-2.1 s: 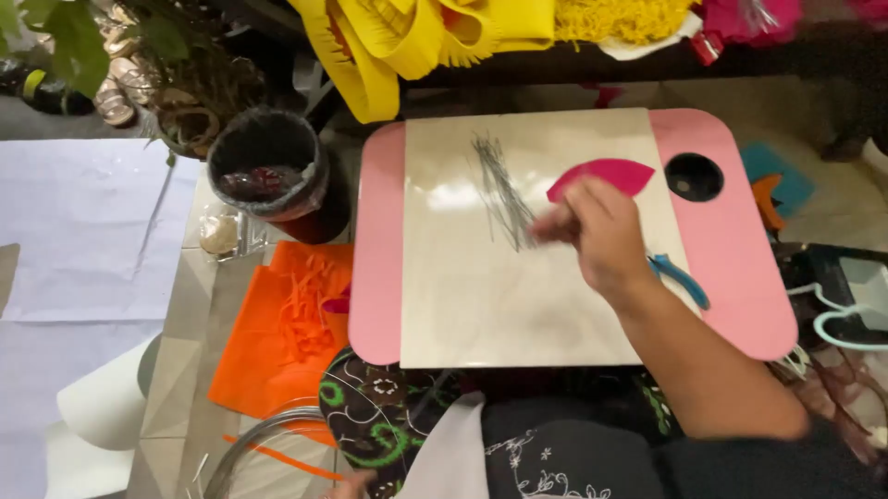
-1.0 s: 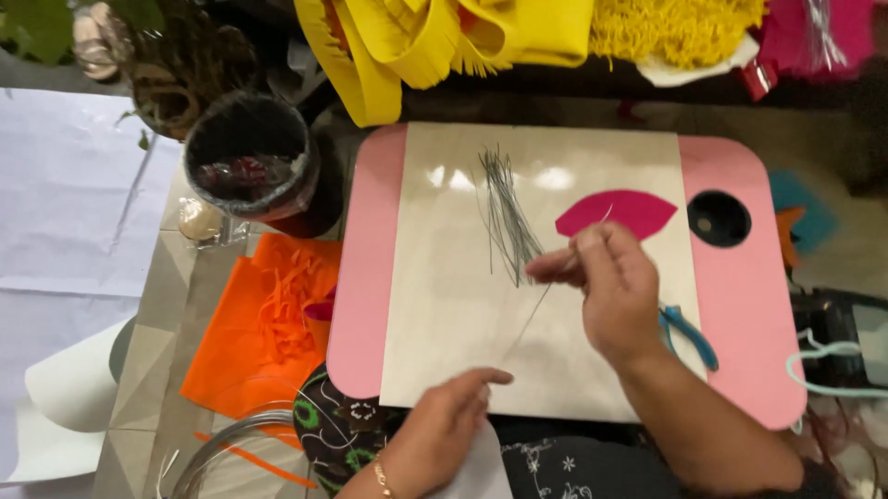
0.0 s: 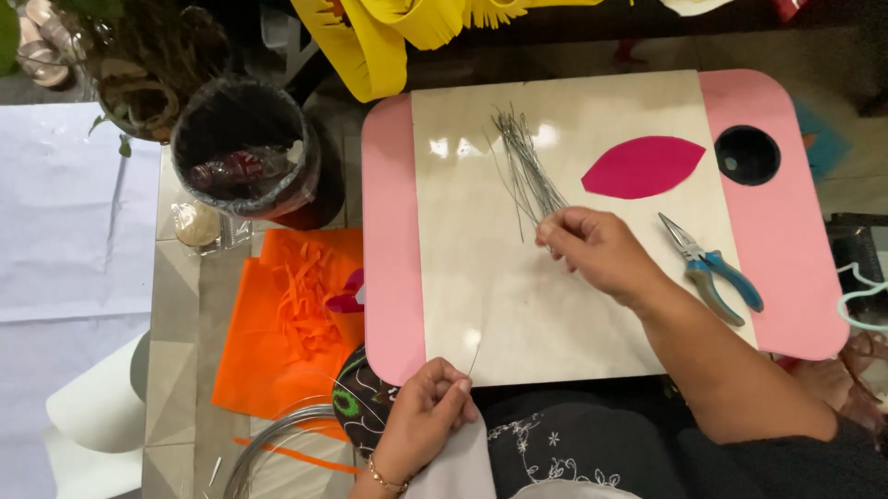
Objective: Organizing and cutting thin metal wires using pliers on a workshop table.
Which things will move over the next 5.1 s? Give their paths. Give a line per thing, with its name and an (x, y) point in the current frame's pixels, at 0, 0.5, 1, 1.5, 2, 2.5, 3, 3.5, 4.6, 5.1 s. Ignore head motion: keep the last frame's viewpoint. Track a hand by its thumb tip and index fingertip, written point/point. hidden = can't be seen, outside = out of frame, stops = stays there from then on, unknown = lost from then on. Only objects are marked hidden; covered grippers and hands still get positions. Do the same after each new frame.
long thin metal wire: (479, 340) (458, 269) (470, 247) (474, 242) (501, 250) (505, 255) (500, 250) (517, 294) (510, 298) (512, 290)
short thin metal wire: hidden hidden hidden (525, 198) (514, 230) (509, 248) (512, 242) (520, 294) (515, 291) (515, 273)
left hand: (467, 382)/(463, 390) (453, 348)/(455, 355) (468, 336)/(472, 341) (478, 329)/(483, 327) (497, 340)/(500, 333) (499, 334)/(502, 329) (499, 331)/(500, 332) (505, 352)/(507, 353) (502, 355)/(495, 338) (506, 354)/(504, 342)
right hand: (545, 227)/(542, 237) (513, 198)/(527, 215) (539, 202)/(545, 222) (526, 239)/(531, 249) (518, 271)/(514, 280) (511, 275)/(507, 285) (509, 283)/(506, 287) (525, 235)/(513, 230) (521, 239)/(511, 237) (520, 240)/(511, 240)

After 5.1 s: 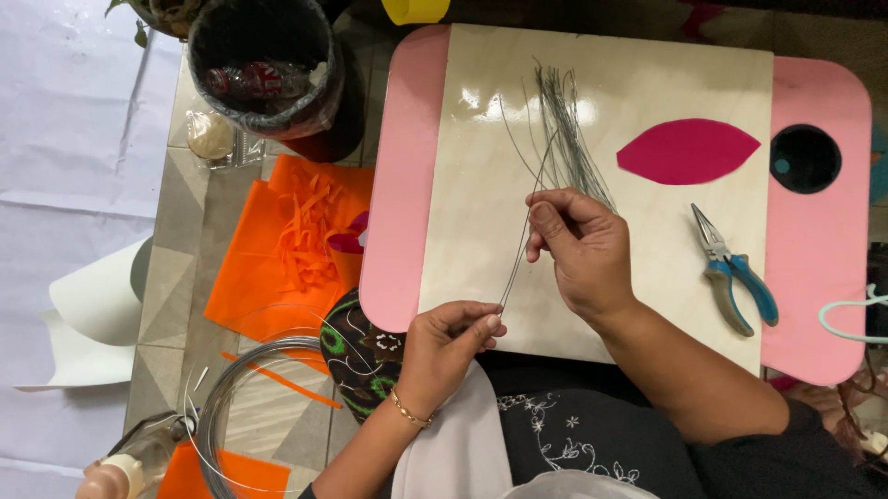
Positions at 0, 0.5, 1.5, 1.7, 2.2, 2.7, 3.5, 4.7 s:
long thin metal wire: (519, 255) (522, 255) (527, 259) (530, 256) (538, 255) (541, 252) (545, 249) (550, 245)
short thin metal wire: (526, 238) (529, 239) (540, 241) (544, 237) (552, 238) (554, 236) (560, 237) (563, 233)
left hand: (499, 319)/(501, 307) (503, 320)/(503, 309) (493, 324)/(498, 328) (493, 326)/(498, 328) (499, 331)/(503, 330) (502, 333)/(507, 328) (507, 318)/(513, 314) (512, 325)/(521, 314)
right hand: (539, 203)/(529, 201) (546, 205)/(541, 197) (561, 188)/(551, 174) (569, 182)/(560, 178) (576, 181)/(569, 174) (585, 176)/(575, 166) (580, 168)/(576, 163) (581, 182)/(593, 146)

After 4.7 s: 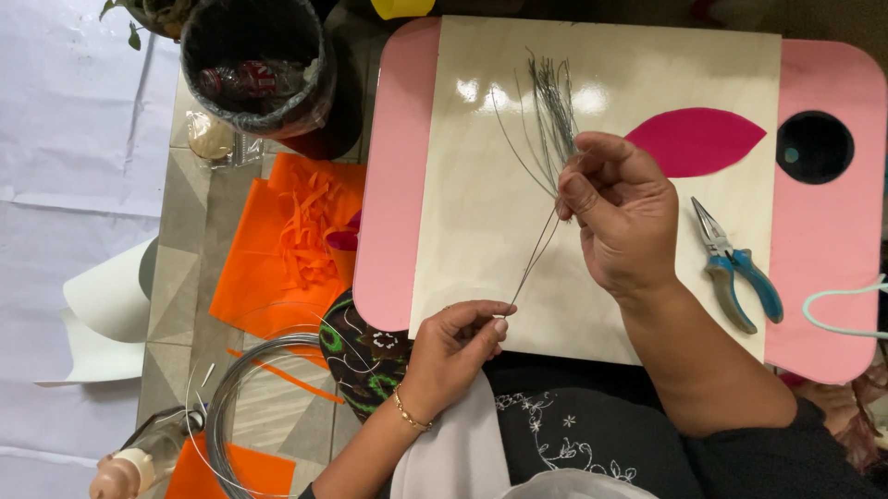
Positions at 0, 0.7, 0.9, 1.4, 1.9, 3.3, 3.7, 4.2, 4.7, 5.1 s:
long thin metal wire: (538, 244) (538, 242) (539, 240) (526, 242) (522, 238) (519, 239) (514, 237) (515, 237) (524, 243) (529, 254)
short thin metal wire: (552, 231) (548, 228) (549, 226) (529, 232) (529, 233) (530, 253) (521, 261) (523, 256) (537, 247) (540, 251)
left hand: (503, 324)/(512, 313) (502, 327)/(513, 312) (501, 327)/(512, 311) (499, 327)/(511, 311) (499, 325)/(509, 310) (498, 324)/(503, 323) (496, 320)/(501, 322) (496, 319)/(502, 322) (497, 325)/(503, 328) (495, 329)/(504, 332)
right hand: (567, 179)/(580, 142) (564, 181)/(572, 149) (568, 176)/(577, 146) (539, 208)/(546, 167) (541, 212)/(553, 189) (535, 220)/(541, 196) (526, 227)/(530, 204) (525, 228)/(529, 204) (535, 200)/(525, 195) (554, 189)/(545, 198)

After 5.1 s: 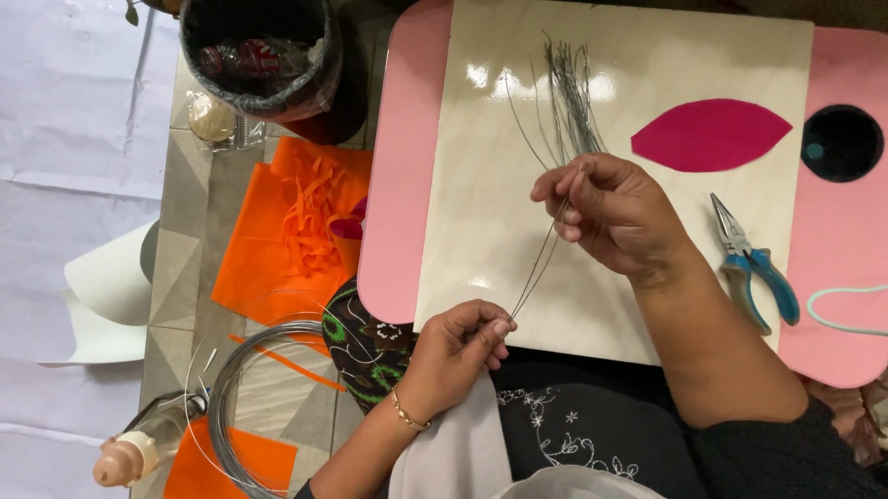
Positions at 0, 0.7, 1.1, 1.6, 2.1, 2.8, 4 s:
long thin metal wire: (541, 249) (537, 248) (537, 249) (530, 260) (519, 309) (539, 271) (551, 198)
short thin metal wire: (552, 247) (544, 238) (543, 241) (539, 250) (529, 299) (553, 264) (548, 204)
left hand: (503, 325)/(511, 328) (499, 313)/(502, 319) (493, 316)/(496, 322) (490, 321)/(493, 327) (485, 341)/(488, 350) (473, 304)/(477, 308) (492, 245)/(493, 255)
right hand: (570, 183)/(560, 192) (575, 161)/(572, 180) (570, 177)/(571, 194) (571, 210)/(581, 163) (540, 279)/(542, 276) (607, 240)/(606, 243) (636, 129)/(620, 138)

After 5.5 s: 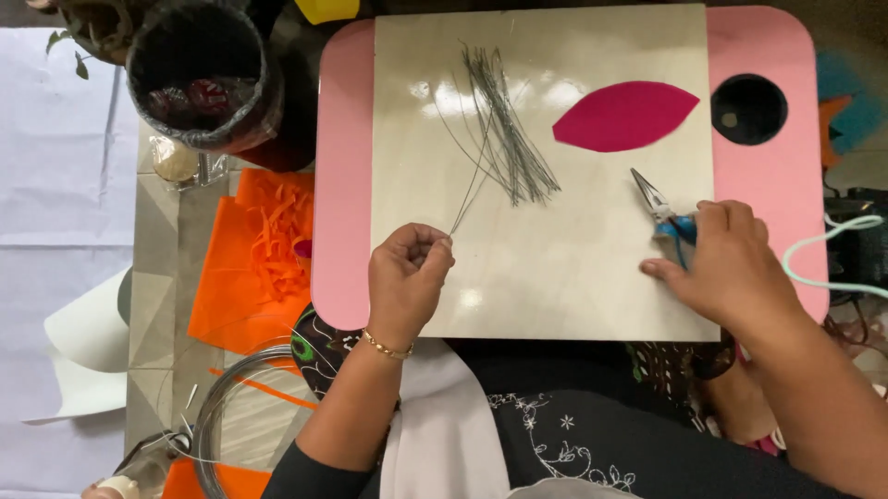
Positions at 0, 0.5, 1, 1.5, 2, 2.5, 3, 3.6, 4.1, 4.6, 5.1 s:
blue-handled needle-nose pliers: (673, 226) (679, 238) (668, 269) (557, 264) (532, 255) (531, 257) (528, 263) (532, 265) (533, 258) (530, 255) (523, 249)
long thin metal wire: (480, 159) (478, 177) (481, 177) (499, 161) (535, 82) (545, 91) (540, 96) (541, 101) (539, 99) (528, 98) (521, 94)
short thin metal wire: (480, 184) (485, 191) (490, 198) (490, 205) (503, 180) hidden hidden hidden hidden hidden hidden
left hand: (443, 245)/(449, 249) (445, 266)/(450, 271) (443, 275)/(450, 280) (474, 246)/(479, 244) (475, 236)/(479, 239) (482, 238)/(488, 239) (481, 240)/(486, 238) (477, 247)/(486, 247) (481, 237)/(481, 248) (480, 232)/(482, 245) (463, 237)/(469, 238)
right hand: (646, 262)/(704, 205) (678, 253)/(696, 258) (686, 279)/(643, 254) (584, 277)/(529, 240) (555, 271)/(561, 288) (561, 265)/(586, 285) (556, 267)/(583, 290) (563, 262)/(591, 279) (567, 263)/(557, 267) (559, 256)/(569, 266) (523, 273)/(517, 213)

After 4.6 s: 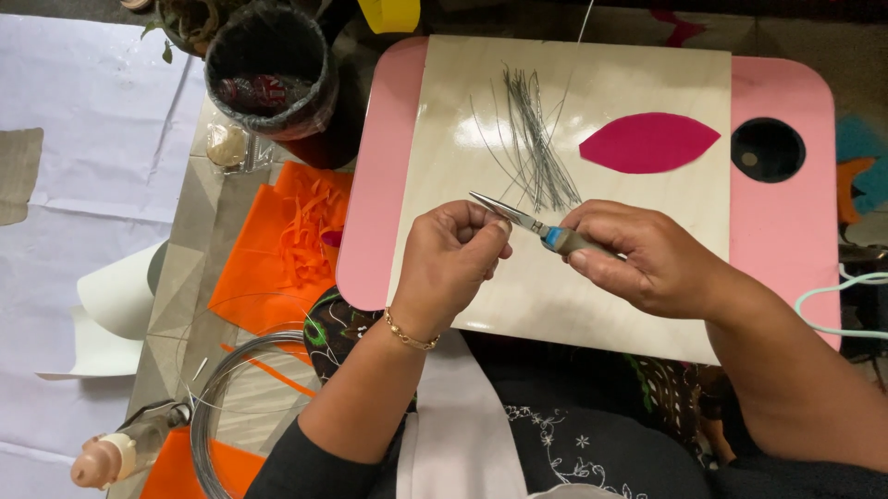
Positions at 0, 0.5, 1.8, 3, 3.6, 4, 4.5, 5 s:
blue-handled needle-nose pliers: (548, 236) (542, 230) (551, 203) (550, 205) (555, 184) (567, 147) (575, 144) (574, 146)
long thin metal wire: (561, 108) (555, 102) (544, 123) (539, 113) (549, 108) (501, 146) (480, 162) (473, 167)
left hand: (503, 224)/(503, 237) (487, 224)/(493, 227) (456, 264)/(466, 241) (451, 270)/(466, 242) (445, 245)/(467, 219) (439, 210)/(453, 192) (404, 213)/(425, 203) (395, 223)/(420, 204)
right hand: (574, 253)/(582, 267) (538, 267)/(538, 213) (553, 233)/(558, 246) (557, 237)/(537, 236) (559, 221)/(565, 227) (556, 188)/(562, 168) (567, 176)/(601, 192) (564, 178)/(581, 189)

